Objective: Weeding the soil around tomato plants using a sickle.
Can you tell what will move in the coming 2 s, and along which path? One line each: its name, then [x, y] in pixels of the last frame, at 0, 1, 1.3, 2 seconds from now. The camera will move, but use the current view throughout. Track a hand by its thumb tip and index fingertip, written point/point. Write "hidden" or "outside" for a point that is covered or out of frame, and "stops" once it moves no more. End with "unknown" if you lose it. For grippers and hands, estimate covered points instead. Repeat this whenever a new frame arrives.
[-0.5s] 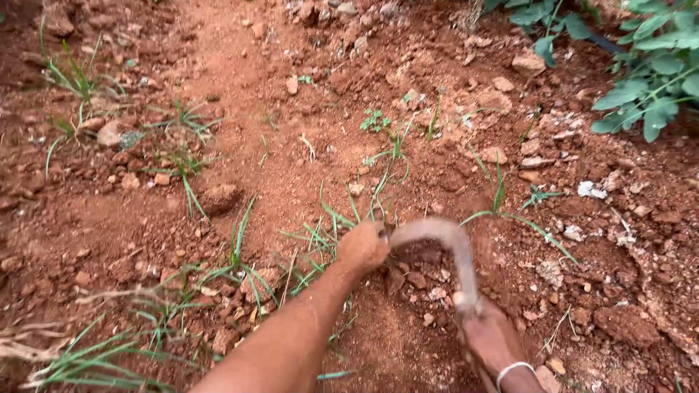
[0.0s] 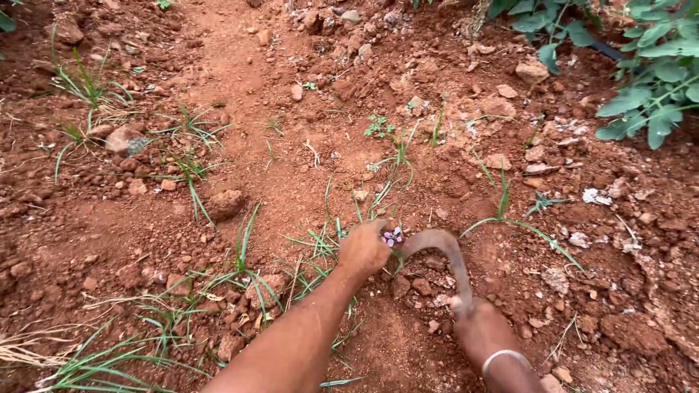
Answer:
curved metal sickle: [455, 257] [455, 217] [484, 189] [448, 219]
green grass weed tuft: [328, 242] [355, 227] [360, 223] [329, 231]
left hand: [376, 243]/[382, 227] [402, 268]/[397, 259] [402, 268]/[397, 262] [353, 238]/[349, 219]
right hand: [466, 297]/[466, 320] [475, 261]/[485, 262] [480, 252]/[490, 247] [453, 257]/[451, 266]

